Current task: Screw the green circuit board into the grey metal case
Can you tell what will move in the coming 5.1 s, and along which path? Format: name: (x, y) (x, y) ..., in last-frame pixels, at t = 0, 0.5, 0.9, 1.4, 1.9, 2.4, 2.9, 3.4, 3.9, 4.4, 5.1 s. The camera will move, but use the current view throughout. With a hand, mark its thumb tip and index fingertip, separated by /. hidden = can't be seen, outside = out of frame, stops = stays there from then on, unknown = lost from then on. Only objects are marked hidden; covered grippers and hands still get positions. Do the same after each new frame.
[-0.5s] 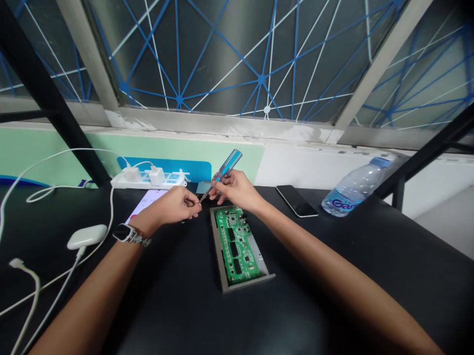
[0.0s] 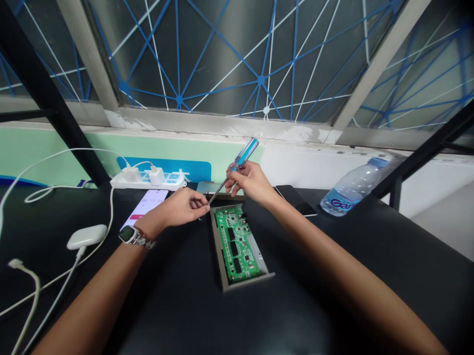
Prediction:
blue-handled screwdriver: (233, 170) (255, 195) (257, 197) (271, 196) (275, 196) (280, 193) (281, 191) (273, 167) (250, 163) (250, 165) (248, 166)
left hand: (211, 210)/(209, 214) (209, 222)/(210, 219) (206, 220)/(207, 220) (219, 211)/(219, 211) (220, 206)/(221, 208) (225, 208)/(225, 209) (226, 206)/(226, 205) (231, 206)/(233, 206) (240, 205)/(241, 207) (242, 204)/(241, 203) (250, 195)/(248, 199)
right hand: (224, 175)/(229, 173) (253, 193)/(254, 194) (258, 192)/(258, 196) (272, 193)/(273, 196) (275, 192)/(276, 197) (280, 189)/(280, 194) (283, 186)/(280, 191) (266, 166)/(265, 173) (246, 168)/(249, 174) (245, 169)/(249, 175) (243, 173)/(247, 178)

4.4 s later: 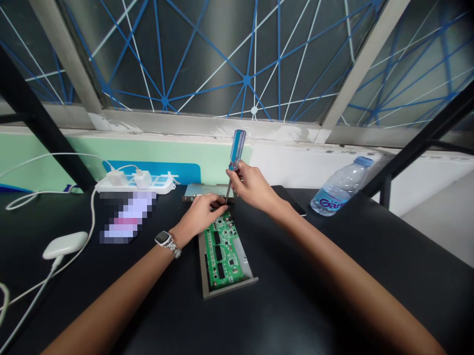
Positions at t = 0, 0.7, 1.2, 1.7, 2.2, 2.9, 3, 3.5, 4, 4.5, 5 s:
left hand: (228, 207)/(227, 206) (235, 197)/(233, 201) (233, 197)/(238, 204) (234, 200)/(227, 199) (231, 198)/(233, 202) (232, 198)/(229, 199) (231, 198)/(231, 199) (234, 198)/(227, 197) (231, 197)/(231, 198) stops
right hand: (228, 171)/(232, 177) (226, 175)/(230, 181) (225, 187)/(218, 184) (225, 186)/(227, 188) (225, 186)/(220, 183) (222, 185)/(227, 183) (223, 185)/(223, 181) (223, 185)/(229, 185) (224, 185)/(222, 182) (223, 182)/(232, 186) (229, 175)/(231, 175)

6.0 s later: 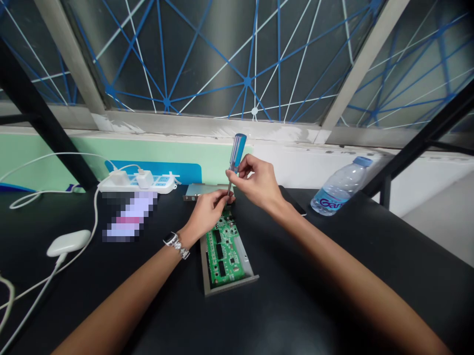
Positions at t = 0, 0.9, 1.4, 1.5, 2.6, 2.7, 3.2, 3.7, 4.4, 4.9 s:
blue-handled screwdriver: (233, 170) (229, 169) (230, 169) (230, 169) (227, 166) (228, 164) (280, 238) (265, 249) (278, 283) (278, 283)
grey metal case with green circuit board: (226, 251) (226, 251) (226, 252) (226, 252) (224, 251) (225, 251) (225, 251) (223, 250) (216, 237) (212, 222)
grey metal cover: (207, 189) (207, 189) (207, 189) (207, 189) (207, 189) (207, 189) (207, 189) (207, 189) (216, 155) (241, 211)
left hand: (229, 197)/(234, 196) (229, 197)/(234, 195) (217, 208)/(224, 209) (217, 208)/(225, 208) (205, 213)/(205, 213) (204, 222)/(196, 230) (207, 235)/(194, 247) (204, 235)/(196, 241) (201, 224)/(197, 220) (199, 209)/(190, 194)
right hand: (229, 172)/(239, 175) (229, 176)/(236, 172) (227, 175)/(237, 172) (227, 174)/(237, 172) (227, 174)/(235, 169) (230, 171)/(237, 166) (261, 213)/(260, 201) (246, 219)/(252, 200) (230, 176)/(231, 169) (260, 207)/(247, 208)

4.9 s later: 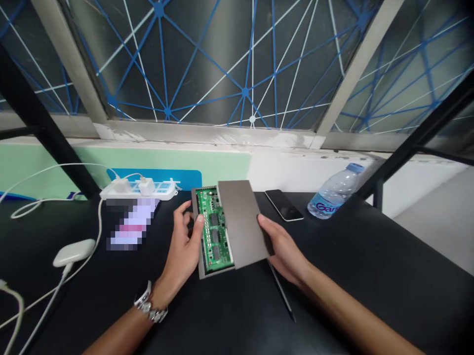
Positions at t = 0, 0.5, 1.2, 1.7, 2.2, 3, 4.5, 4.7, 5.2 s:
blue-handled screwdriver: (277, 280) (277, 280) (277, 280) (277, 280) (277, 280) (268, 258) (283, 214) (286, 215) (249, 168)
grey metal case with green circuit board: (215, 231) (206, 241) (261, 202) (214, 226) (211, 227) (212, 216) stops
grey metal cover: (243, 223) (228, 234) (238, 203) (209, 238) (207, 240) (223, 229) stops
left hand: (202, 218)/(193, 203) (198, 219)/(195, 206) (188, 225)/(190, 223) (190, 234)/(192, 229) (183, 214)/(179, 214) (208, 221)/(209, 221) (218, 224)/(219, 227) (218, 225)/(220, 227) (237, 217)/(238, 218)
right hand: (260, 215)/(247, 215) (245, 234)/(237, 222) (255, 232)/(261, 198) (246, 240)/(225, 222) (244, 236)/(223, 224) (249, 225)/(253, 225) (266, 219)/(261, 218) (266, 219)/(261, 218) (238, 188)/(241, 196)

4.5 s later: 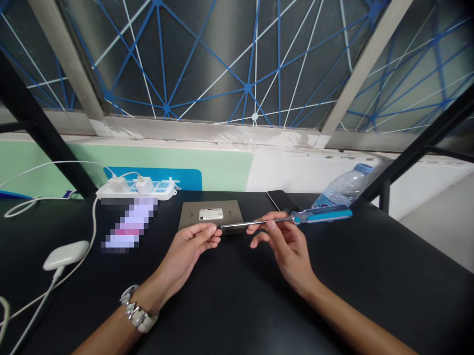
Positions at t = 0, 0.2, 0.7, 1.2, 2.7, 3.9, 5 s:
blue-handled screwdriver: (289, 218) (292, 219) (252, 167) (236, 179) (238, 181) stops
left hand: (218, 226)/(219, 230) (218, 228)/(220, 230) (238, 219)/(239, 221) (233, 220)/(234, 223) (237, 217)/(239, 214) (235, 219)/(242, 221) (239, 221)/(236, 217)
right hand: (269, 222)/(265, 221) (269, 222)/(264, 221) (239, 188)/(243, 197) (231, 196)/(235, 204) (228, 202)/(235, 204) (232, 202)/(225, 201) (227, 202)/(240, 201)

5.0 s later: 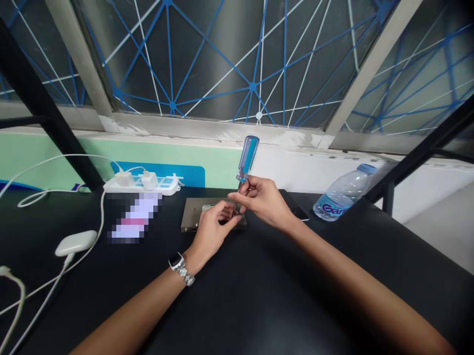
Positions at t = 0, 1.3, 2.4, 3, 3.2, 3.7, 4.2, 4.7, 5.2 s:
blue-handled screwdriver: (242, 177) (241, 177) (263, 166) (256, 167) (248, 166) (230, 168) stops
grey metal case with green circuit board: (214, 214) (215, 213) (221, 213) (213, 239) (213, 239) (214, 244) stops
grey metal cover: (233, 228) (226, 228) (235, 227) (215, 267) (214, 267) (213, 273) stops
left hand: (241, 216)/(239, 213) (219, 222)/(232, 221) (229, 230)/(226, 202) (214, 208)/(230, 206) (212, 210)/(230, 209) (212, 214)/(227, 210) stops
right hand: (230, 196)/(242, 197) (231, 197)/(236, 200) (255, 169)/(256, 176) (247, 175)/(252, 180) (240, 173)/(243, 179) (223, 179)/(225, 183) (224, 182)/(225, 185) (222, 185)/(226, 185) (225, 186)/(224, 189)

